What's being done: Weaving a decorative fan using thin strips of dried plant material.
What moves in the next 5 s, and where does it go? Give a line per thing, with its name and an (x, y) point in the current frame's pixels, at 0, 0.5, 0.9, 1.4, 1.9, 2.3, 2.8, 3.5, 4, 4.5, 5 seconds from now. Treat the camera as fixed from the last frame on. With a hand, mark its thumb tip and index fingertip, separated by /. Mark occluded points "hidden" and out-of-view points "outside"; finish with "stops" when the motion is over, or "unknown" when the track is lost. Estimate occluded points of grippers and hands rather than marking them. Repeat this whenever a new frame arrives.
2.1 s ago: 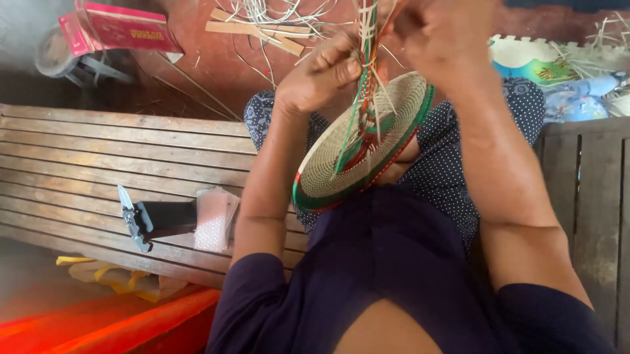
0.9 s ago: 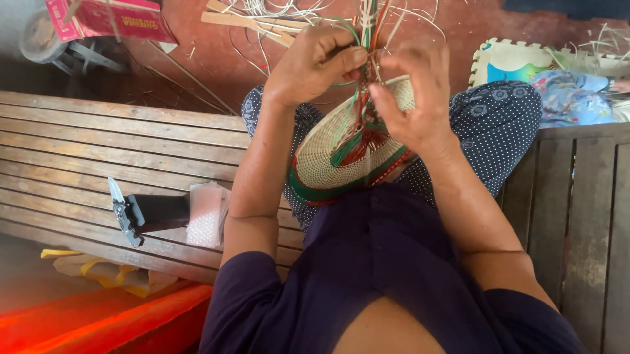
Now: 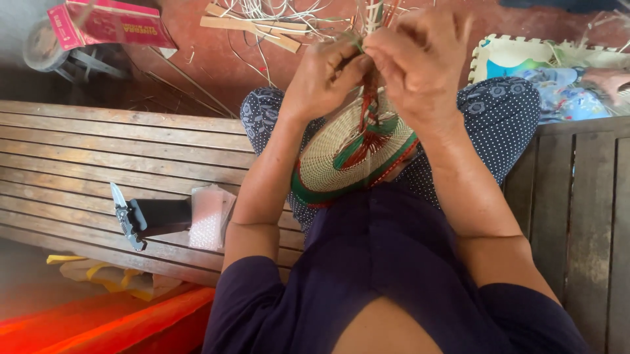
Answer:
woven fan with green and red trim: (366, 135) (367, 135) (362, 132) (364, 133) (363, 133) (359, 129) (384, 134) (401, 141) (402, 149) (407, 150) (390, 152)
left hand: (368, 57)/(351, 75) (365, 55)/(353, 75) (359, 56)/(351, 81) (361, 57)/(349, 76) (354, 55)/(360, 63) (351, 51)/(361, 58) (386, 71)/(386, 86) (397, 80)/(401, 85) (397, 91)/(400, 99) (391, 103)/(397, 90) (343, 97)/(345, 111)
right hand: (372, 40)/(370, 35) (368, 56)/(365, 47) (380, 62)/(375, 49) (375, 47)/(378, 32) (356, 69)/(362, 77) (400, 55)/(396, 56) (387, 91)/(385, 84) (403, 80)/(418, 56) (406, 116)/(398, 115) (407, 87)/(402, 91) (359, 108)/(356, 79)

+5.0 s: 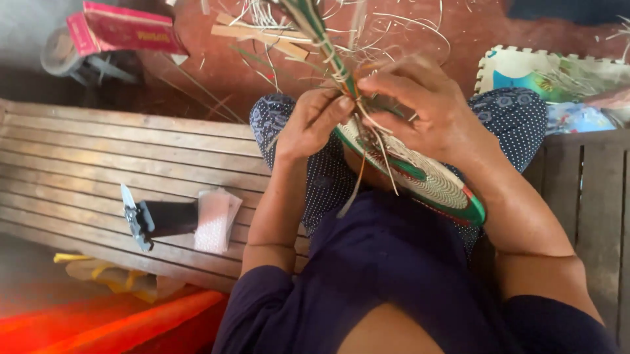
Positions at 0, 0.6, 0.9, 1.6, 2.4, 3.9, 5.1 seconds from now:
woven fan with green and red trim: (394, 155) (388, 155) (391, 157) (393, 158) (372, 133) (383, 138) (385, 145)
left hand: (350, 100)/(351, 114) (355, 95)/(365, 92) (358, 94)/(356, 113) (362, 95)/(364, 111) (324, 52)/(327, 60) (381, 84)/(375, 92) (374, 84)/(370, 96)
right hand: (365, 111)/(364, 83) (357, 97)/(369, 77) (357, 98)/(358, 92) (365, 104)/(366, 108) (350, 133)/(357, 126) (410, 84)/(425, 63) (385, 72)/(387, 66)

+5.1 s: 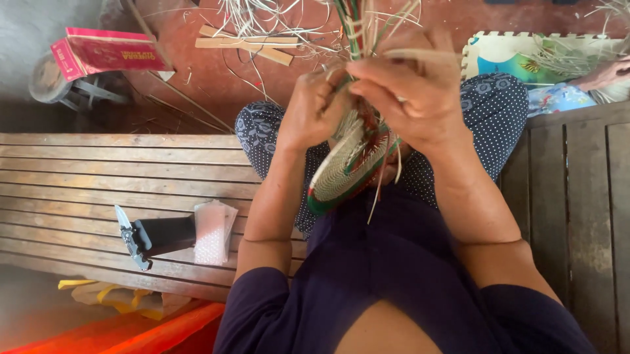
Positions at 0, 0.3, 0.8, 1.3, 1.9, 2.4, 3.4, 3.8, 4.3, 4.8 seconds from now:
woven fan with green and red trim: (366, 146) (367, 146) (365, 144) (364, 146) (366, 146) (360, 147) (380, 149) (373, 154) stops
left hand: (348, 86)/(346, 99) (356, 86)/(354, 100) (352, 84)/(353, 85) (348, 90)/(342, 107) (348, 90)/(341, 99) (341, 78)/(336, 101) (336, 79)/(353, 67) (326, 94)/(346, 80) (334, 83)/(341, 75) (340, 76)/(340, 85)
right hand: (354, 74)/(354, 68) (369, 74)/(366, 57) (349, 128)/(343, 131) (361, 96)/(358, 91) (360, 73)/(368, 59) (348, 104)/(350, 99) (366, 92)/(365, 86) (361, 54)/(354, 53) (347, 100)/(344, 59) (338, 84)/(345, 55)

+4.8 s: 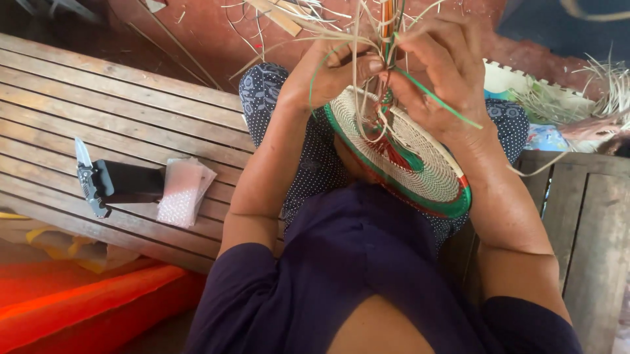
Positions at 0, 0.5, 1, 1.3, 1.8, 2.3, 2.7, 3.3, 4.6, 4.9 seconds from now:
woven fan with green and red trim: (394, 148) (395, 146) (395, 145) (398, 149) (396, 153) (391, 156) (388, 152) (361, 113) (383, 122) (382, 125)
left hand: (382, 62)/(378, 71) (383, 60)/(378, 76) (384, 59)/(390, 66) (386, 62)/(377, 77) (364, 79)/(354, 95) (352, 84)/(347, 102) (353, 90)/(349, 95) (309, 28)/(323, 25) (382, 58)/(384, 67) (383, 54)/(380, 62)
right hand: (386, 69)/(404, 40) (389, 63)/(395, 44) (385, 67)/(382, 74) (392, 64)/(383, 73) (376, 73)/(379, 47) (377, 90)/(364, 101) (357, 77)/(351, 73) (315, 155)/(313, 141) (399, 81)/(423, 36) (374, 82)/(402, 37)

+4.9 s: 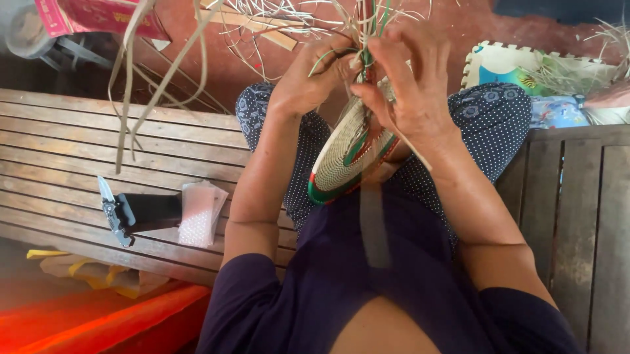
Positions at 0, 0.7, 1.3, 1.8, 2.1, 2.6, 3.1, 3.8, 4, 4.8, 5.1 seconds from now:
woven fan with green and red trim: (369, 128) (371, 130) (366, 134) (369, 133) (370, 136) (375, 135) (381, 132) (384, 142) (388, 142) (385, 145) (390, 146)
left hand: (360, 59)/(360, 67) (361, 62)/(349, 80) (359, 67)/(356, 79) (360, 68)/(361, 77) (363, 71)/(365, 81) (366, 76)/(363, 86) (374, 59)/(384, 61) (381, 86)/(387, 78) (385, 90)/(377, 94) (381, 96)/(360, 117) (382, 103)/(373, 113)
right hand: (353, 88)/(371, 42) (370, 68)/(363, 75) (357, 74)/(363, 73) (368, 78)/(362, 73) (363, 82)/(367, 77) (372, 73)/(368, 66) (381, 84)/(401, 33) (389, 103)/(384, 95) (404, 67)/(391, 68) (394, 112)/(382, 117) (398, 115)/(384, 116)

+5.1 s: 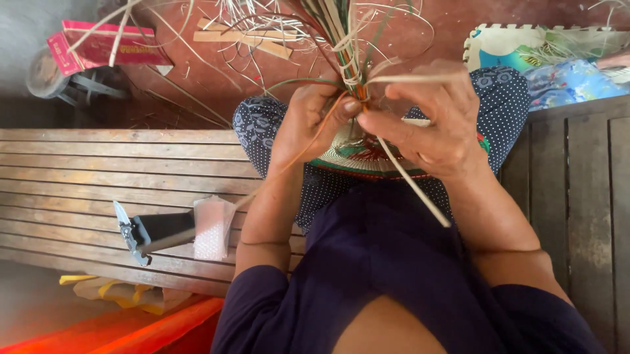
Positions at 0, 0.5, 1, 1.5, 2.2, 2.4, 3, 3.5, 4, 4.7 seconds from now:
woven fan with green and red trim: (371, 143) (379, 146) (376, 152) (372, 149) (373, 149) (372, 149) (373, 153) (373, 154) (372, 148) (348, 131)
left hand: (357, 102)/(354, 112) (329, 91)/(334, 100) (325, 108)/(338, 113) (331, 94)/(331, 104) (327, 93)/(332, 100) (327, 94)/(338, 89) (322, 100)/(332, 95) (315, 106)/(322, 104) (318, 88)/(316, 77) (320, 69)/(332, 63)
right hand: (373, 112)/(360, 114) (375, 96)/(371, 73) (343, 65)/(338, 74) (335, 95)/(328, 82) (342, 97)/(342, 107) (342, 95)/(336, 106) (323, 101)/(324, 100) (335, 113)/(343, 104) (320, 82)/(312, 87) (354, 46)/(363, 55)

